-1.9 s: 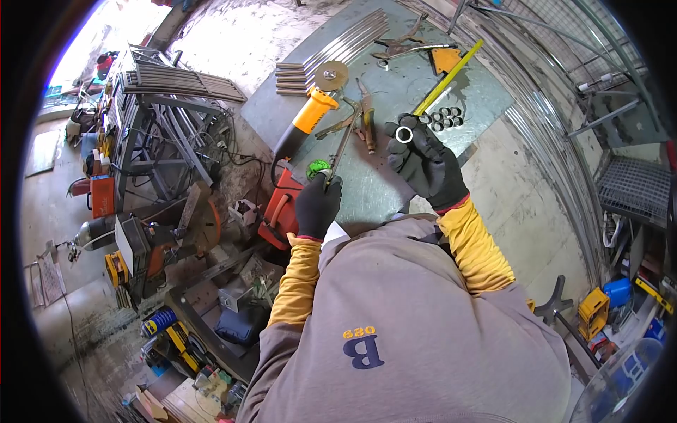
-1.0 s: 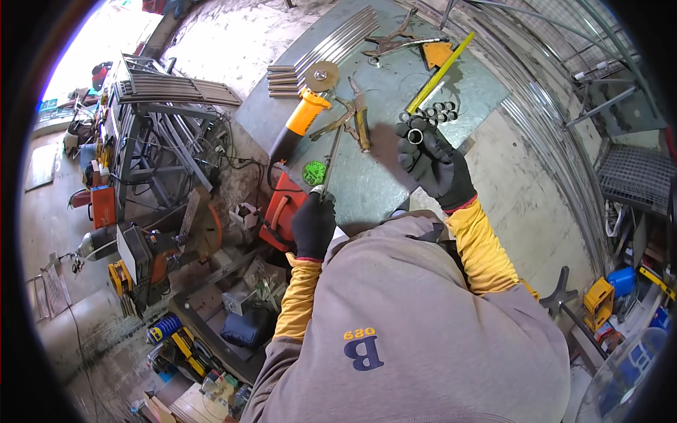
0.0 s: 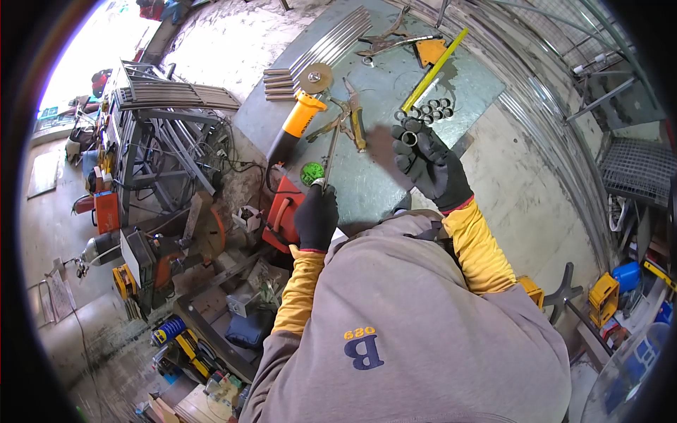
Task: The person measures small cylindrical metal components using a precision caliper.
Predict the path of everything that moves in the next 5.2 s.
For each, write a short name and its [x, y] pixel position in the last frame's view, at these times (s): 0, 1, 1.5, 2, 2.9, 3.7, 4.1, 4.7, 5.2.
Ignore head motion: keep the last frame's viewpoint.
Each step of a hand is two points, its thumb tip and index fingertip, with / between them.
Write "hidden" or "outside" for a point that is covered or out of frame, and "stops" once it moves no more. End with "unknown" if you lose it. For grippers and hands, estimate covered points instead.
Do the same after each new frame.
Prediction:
round metal hand file: [330, 160] [314, 207] [315, 264] [321, 272] [329, 268] [335, 259] [340, 251] [340, 239] [347, 225]
short steel tube ring: [409, 139] [380, 204] [368, 219] [354, 233] [356, 230] [348, 232] [351, 227] [346, 227] [344, 229]
left hand: [329, 191]/[323, 194] [313, 241]/[308, 225] [305, 286]/[303, 270] [314, 289]/[312, 276] [322, 286]/[322, 279] [330, 274]/[331, 270] [336, 268]/[338, 265] [339, 256]/[339, 253] [345, 247]/[343, 243]
right hand: [426, 137]/[409, 124] [385, 212]/[377, 199] [367, 224]/[365, 212] [354, 234]/[351, 223] [358, 229]/[364, 242] [345, 224]/[356, 241] [349, 224]/[356, 241] [342, 222]/[353, 240] [346, 228]/[350, 243]

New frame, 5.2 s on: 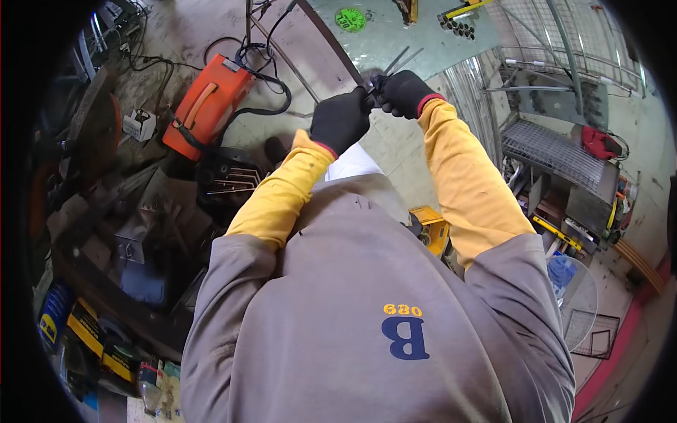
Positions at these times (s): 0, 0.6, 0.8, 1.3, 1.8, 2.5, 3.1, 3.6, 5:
round metal hand file: [379, 82] [381, 79] [381, 79] [369, 88] [377, 74] [365, 99] [377, 72] [369, 74] [366, 104]
short steel tube ring: [377, 86] [376, 84] [376, 82] [373, 82] [373, 80] [374, 83] [372, 78] [370, 72] [375, 90]
left hand: [367, 107]/[357, 105] [368, 101]/[363, 96] [369, 99]/[363, 95] [359, 112]/[351, 108] [366, 102]/[358, 99] [358, 119]/[351, 119] [369, 91]/[361, 89] [361, 95]/[353, 92] [359, 123]/[350, 122]
right hand: [378, 85]/[380, 103] [377, 75]/[382, 101] [386, 81]/[384, 101] [370, 79]/[380, 97] [378, 91]/[381, 96] [376, 86]/[381, 96] [377, 83]/[378, 96] [372, 73]/[381, 84] [376, 86]/[383, 101]

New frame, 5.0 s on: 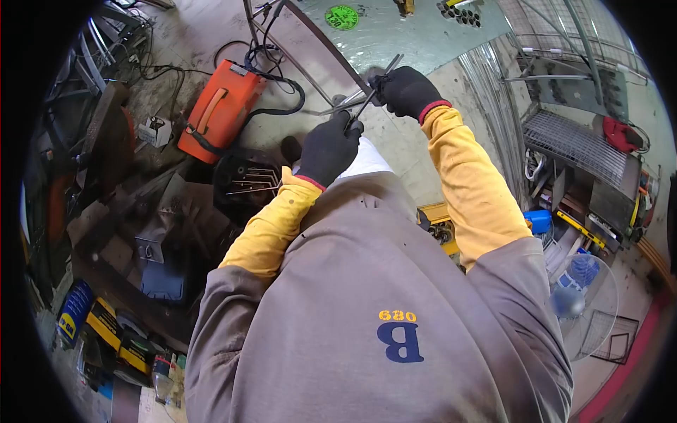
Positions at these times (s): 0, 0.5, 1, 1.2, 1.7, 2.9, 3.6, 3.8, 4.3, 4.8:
round metal hand file: [366, 103] [369, 93] [377, 76] [375, 75] [366, 80] [382, 90] [370, 105] [383, 81] [373, 99] [372, 103]
short steel tube ring: [376, 88] [374, 86] [371, 82] [371, 81] [372, 73] [383, 87] stops
left hand: [359, 123]/[352, 122] [362, 116]/[354, 115] [368, 95]/[362, 94] [368, 95]/[363, 94] [358, 99]/[347, 98] [372, 110]/[367, 108] [366, 125]/[360, 130] [375, 103]/[365, 101] [369, 119]/[362, 120] [367, 124]/[362, 130]
right hand: [376, 83]/[385, 99] [388, 99]/[387, 97] [376, 82]/[384, 99] [370, 79]/[380, 97] [377, 76]/[382, 93] [376, 87]/[392, 105] [377, 86]/[384, 102] [381, 91]/[388, 102] [379, 91]/[385, 101] [374, 81]/[382, 102]

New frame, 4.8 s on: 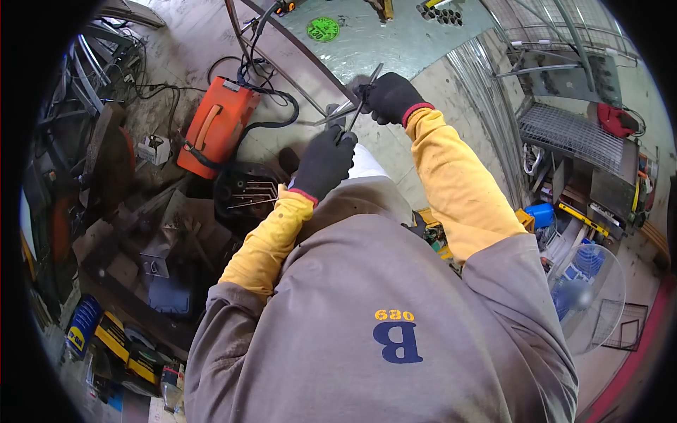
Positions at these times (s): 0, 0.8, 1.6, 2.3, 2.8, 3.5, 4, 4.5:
round metal hand file: [358, 111] [364, 83] [358, 87] [361, 77] [345, 105] [353, 79] [342, 82] [218, 194]
short steel tube ring: [365, 94] [362, 88] [360, 88] [356, 83] [355, 88] [354, 81] [352, 76] [358, 70]
left hand: [354, 132]/[350, 138] [358, 111]/[351, 110] [352, 111]/[342, 111] [351, 101]/[345, 98] [340, 126]/[334, 126] [345, 103]/[337, 103] [333, 103]/[325, 100] [225, 213]/[223, 206]
right hand: [359, 90]/[368, 109] [360, 88]/[367, 104] [358, 91]/[373, 102] [350, 80]/[368, 100] [358, 87]/[365, 102] [353, 82]/[364, 91] [356, 81]/[369, 91] [357, 66]/[365, 81]

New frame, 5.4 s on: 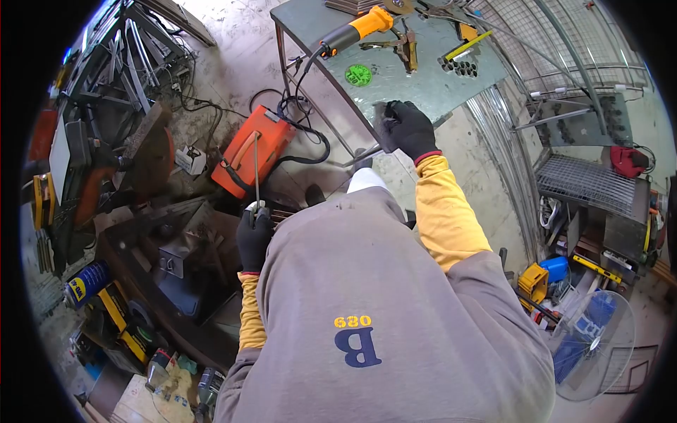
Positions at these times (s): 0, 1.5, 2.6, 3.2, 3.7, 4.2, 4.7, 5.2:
round metal hand file: [257, 182] [259, 192] [267, 188] [331, 159] [365, 183] [370, 176] [382, 180] [359, 177]
short steel tube ring: [389, 112] [404, 147] [422, 148] [458, 142] [441, 143] [450, 147] [461, 139] [408, 130]
left hand: [263, 210]/[263, 205] [265, 220]/[266, 216] [274, 216]/[275, 213] [330, 193]/[329, 179] [361, 218]/[359, 201] [360, 219]/[358, 212] [372, 216]/[367, 217] [358, 205]/[353, 207]
right hand: [387, 119]/[391, 106] [416, 155]/[399, 129] [423, 159]/[417, 136] [453, 155]/[457, 125] [440, 153]/[439, 130] [456, 153]/[444, 136] [471, 143]/[452, 129] [413, 130]/[405, 130]

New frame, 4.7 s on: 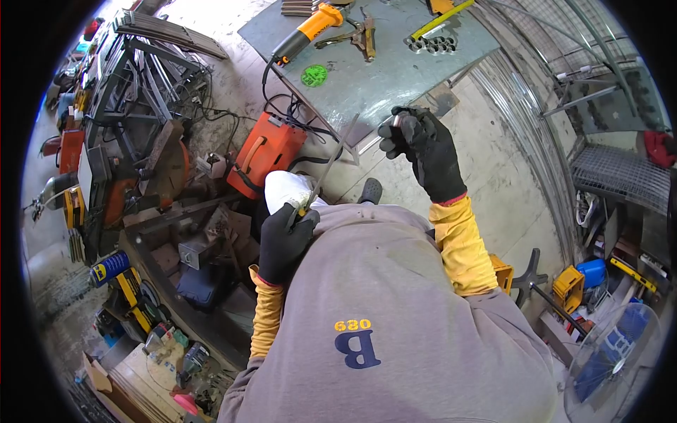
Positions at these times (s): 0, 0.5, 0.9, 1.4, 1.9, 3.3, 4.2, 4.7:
round metal hand file: [322, 178] [311, 176] [323, 181] [316, 179] [328, 164] [340, 128] [337, 130] [336, 156]
short steel tube ring: [398, 122] [356, 122] [344, 129] [346, 131] [346, 134] [343, 126] [346, 118] [345, 129]
left hand: [309, 215]/[307, 216] [309, 205]/[309, 206] [316, 211]/[314, 204] [310, 199]/[311, 190] [326, 180]/[326, 182] [338, 149]/[335, 152] [336, 153]/[333, 155] [334, 176]/[334, 181]
right hand: [405, 124]/[391, 112] [359, 121]/[356, 122] [342, 127]/[349, 130] [344, 126]/[346, 121] [340, 126]/[354, 138] [339, 125]/[352, 141] [345, 117]/[359, 134] [339, 124]/[353, 146]

